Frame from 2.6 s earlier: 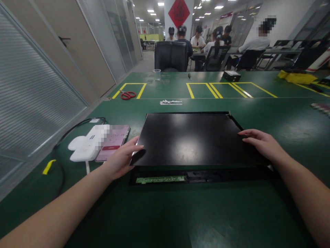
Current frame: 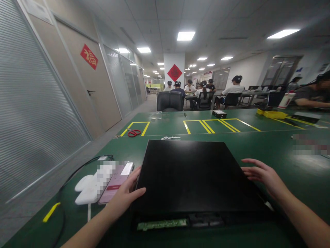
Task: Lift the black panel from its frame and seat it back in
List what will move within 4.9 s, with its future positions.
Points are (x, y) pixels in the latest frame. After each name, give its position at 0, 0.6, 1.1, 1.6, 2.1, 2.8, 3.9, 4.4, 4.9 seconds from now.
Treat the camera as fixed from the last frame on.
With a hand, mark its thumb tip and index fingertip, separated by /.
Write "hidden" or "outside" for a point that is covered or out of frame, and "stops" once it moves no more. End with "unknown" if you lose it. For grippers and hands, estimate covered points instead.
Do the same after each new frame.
black display panel: (192, 172) (193, 174) (193, 176) (192, 178) (193, 178) (194, 180) (197, 178) stops
left hand: (147, 186)/(148, 167) (150, 188)/(151, 170) (151, 192)/(151, 173) (153, 194)/(153, 176) (150, 192)/(151, 176) (153, 196)/(152, 180) (156, 215)/(163, 198) (157, 217)/(166, 215) (156, 206)/(162, 188)
right hand: (246, 167)/(242, 162) (244, 166)/(242, 161) (243, 167)/(243, 165) (241, 170)/(240, 170) unknown

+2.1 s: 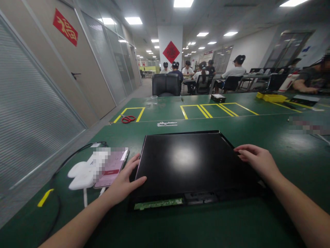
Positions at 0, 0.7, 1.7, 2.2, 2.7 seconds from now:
left hand: (146, 175)/(146, 161) (148, 179)/(148, 165) (152, 196)/(158, 180) (153, 198)/(161, 195) (152, 188)/(157, 172)

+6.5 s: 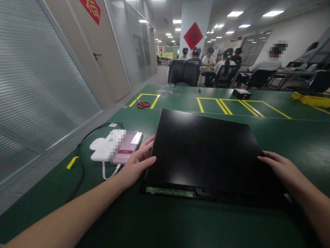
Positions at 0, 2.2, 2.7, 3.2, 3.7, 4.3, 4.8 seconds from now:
black display panel: (211, 150) (297, 143) (294, 142) (279, 139) (236, 142) (194, 150) (194, 150)
left hand: (158, 158)/(160, 143) (165, 181)/(171, 158) (165, 180)/(171, 158) (164, 173)/(170, 156) (147, 140)/(157, 138) (143, 144)/(146, 130) (151, 147)/(145, 136)

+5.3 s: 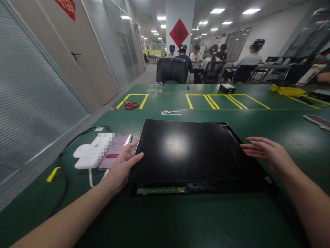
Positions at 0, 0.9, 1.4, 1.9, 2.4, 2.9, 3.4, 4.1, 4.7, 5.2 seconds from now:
left hand: (149, 155)/(141, 143) (151, 155)/(149, 145) (149, 155)/(147, 143) (151, 156)/(151, 144) (152, 157)/(151, 145) (151, 157)/(152, 146) (152, 158)/(150, 147) (148, 161)/(149, 149) (148, 161)/(150, 150) (151, 172)/(153, 150)
right hand: (249, 144)/(246, 139) (247, 145)/(245, 143) (244, 147)/(242, 145) (242, 147)/(241, 147) (241, 147)/(240, 147) stops

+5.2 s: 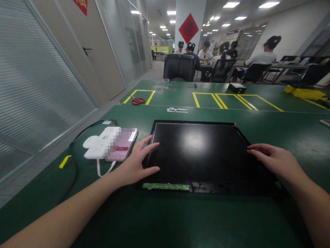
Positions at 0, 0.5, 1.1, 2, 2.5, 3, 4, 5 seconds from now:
left hand: (156, 167)/(159, 145) (153, 178)/(165, 172) (152, 176)/(164, 177) (152, 156)/(154, 142) (148, 155)/(154, 143) (152, 149)/(150, 136) (154, 149)/(156, 143) (158, 160)/(158, 138)
right hand: (250, 150)/(248, 150) (250, 150)/(248, 150) (250, 151)/(248, 150) (259, 151)/(259, 153) (253, 153)/(254, 152) (253, 153)/(254, 152) (253, 153)/(253, 152) (253, 149)/(253, 147)

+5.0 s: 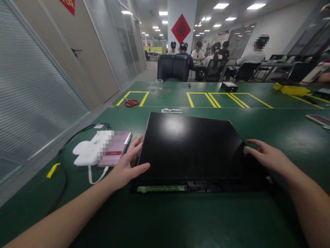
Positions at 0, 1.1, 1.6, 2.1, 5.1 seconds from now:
black display panel: (194, 145) (222, 144) hidden hidden (196, 141)
left hand: (151, 163)/(152, 141) (142, 150)/(152, 148) (152, 161)/(157, 153) (151, 162)/(156, 154) (135, 152)/(143, 143)

